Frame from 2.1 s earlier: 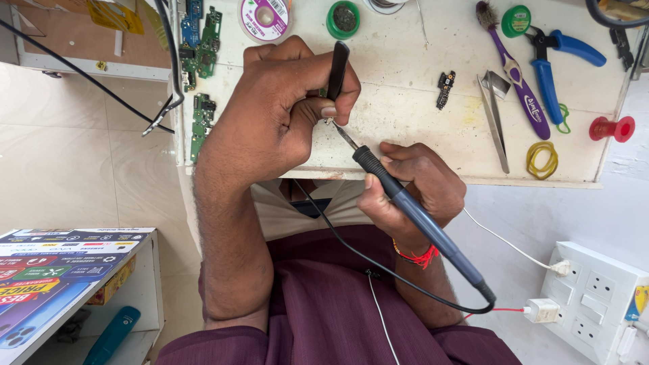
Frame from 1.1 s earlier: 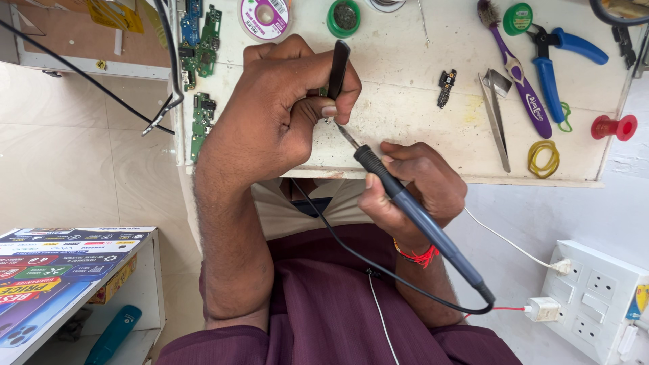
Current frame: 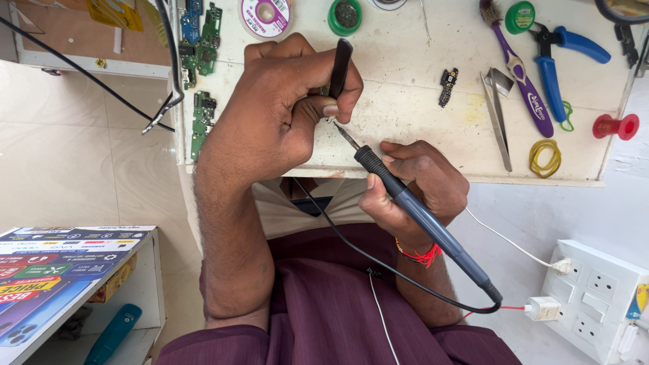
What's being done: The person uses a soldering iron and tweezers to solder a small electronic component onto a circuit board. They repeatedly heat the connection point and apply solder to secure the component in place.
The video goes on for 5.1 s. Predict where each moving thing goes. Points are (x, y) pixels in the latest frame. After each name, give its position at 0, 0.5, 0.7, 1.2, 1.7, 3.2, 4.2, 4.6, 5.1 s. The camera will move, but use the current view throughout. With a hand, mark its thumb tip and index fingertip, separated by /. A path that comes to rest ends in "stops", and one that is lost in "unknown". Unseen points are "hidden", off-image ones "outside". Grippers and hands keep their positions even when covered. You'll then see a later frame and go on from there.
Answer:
blue-grey soldering iron: (417, 210) (415, 208) (416, 208) (418, 208) (420, 209) (476, 196) (425, 202) stops
black tweezers: (339, 77) (338, 76) (339, 76) (340, 77) (337, 77) (304, 78) stops
left hand: (313, 104)/(346, 112) (313, 103)/(346, 111) (315, 103)/(347, 111) (308, 104)/(346, 112) (307, 108)/(343, 109) (291, 92)/(324, 104) (287, 93)/(324, 98) (291, 93)/(322, 98) (294, 90)/(326, 98)
right hand: (369, 168)/(391, 168) (369, 168)/(392, 167) (370, 166)/(391, 168) (372, 164)/(391, 166) (388, 168)/(409, 161) (432, 169)/(432, 157) (377, 166)/(393, 158) stops

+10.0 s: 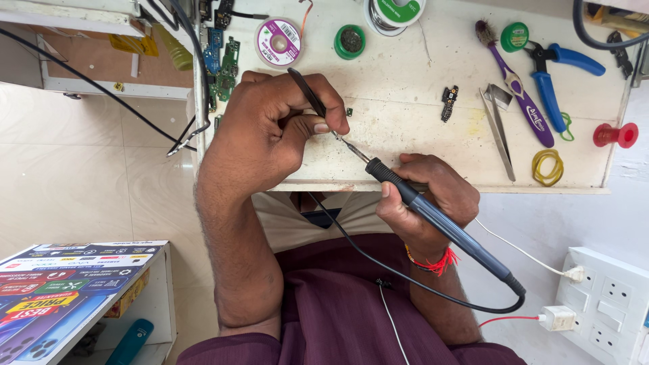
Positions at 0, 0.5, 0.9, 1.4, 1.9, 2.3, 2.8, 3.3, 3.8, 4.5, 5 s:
left hand: (302, 118)/(335, 125) (303, 116)/(336, 126) (310, 114)/(337, 126) (310, 112)/(340, 124) (313, 111)/(340, 123) stops

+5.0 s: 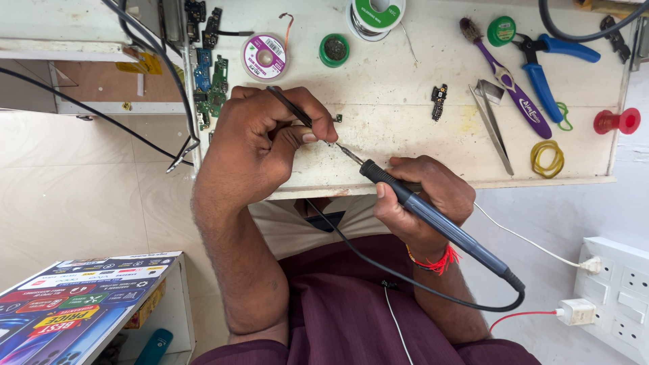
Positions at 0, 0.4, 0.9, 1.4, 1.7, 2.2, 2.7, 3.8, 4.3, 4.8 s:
blue-grey soldering iron: (429, 215) (431, 216) (429, 215) (425, 217) (420, 221) (403, 220) (403, 219) (403, 220) (411, 242) (416, 248)
black tweezers: (297, 113) (298, 113) (297, 113) (295, 111) (290, 104) (285, 98) stops
left hand: (300, 123)/(323, 136) (298, 122)/(323, 135) (301, 122)/(322, 137) (300, 121)/(323, 132) (289, 121)/(314, 128) (297, 122)/(312, 120) stops
right hand: (379, 179)/(395, 171) (380, 181)/(393, 175) (379, 180)/(396, 170) (373, 188)/(393, 175) (373, 195)/(390, 181) (368, 197)/(381, 186) (367, 196)/(380, 186) (371, 194)/(382, 184) (388, 225)/(410, 222) (392, 229)/(415, 221)

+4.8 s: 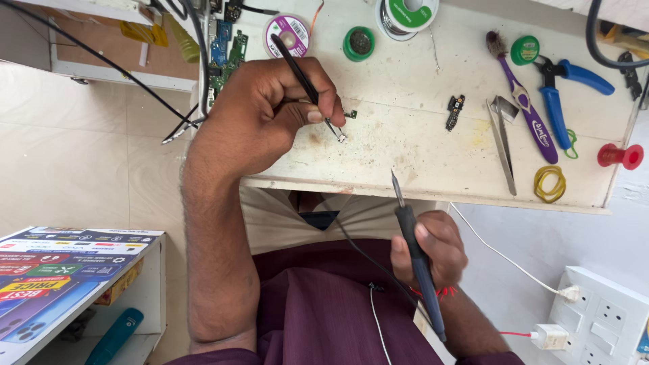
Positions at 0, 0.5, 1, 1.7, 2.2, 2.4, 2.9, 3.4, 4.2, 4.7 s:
blue-grey soldering iron: (417, 255) (406, 232) (405, 229) (408, 228) (408, 229) (409, 228) (410, 228) (412, 229) (410, 263) (420, 228)
right hand: (393, 233)/(419, 228) (373, 201)/(391, 201) (370, 199)/(387, 196) (372, 197)/(388, 195) (371, 198)/(389, 196) (373, 197)/(388, 193) (374, 198)/(390, 192) (376, 197)/(391, 188) (385, 248)/(411, 247) (386, 192)/(403, 183)

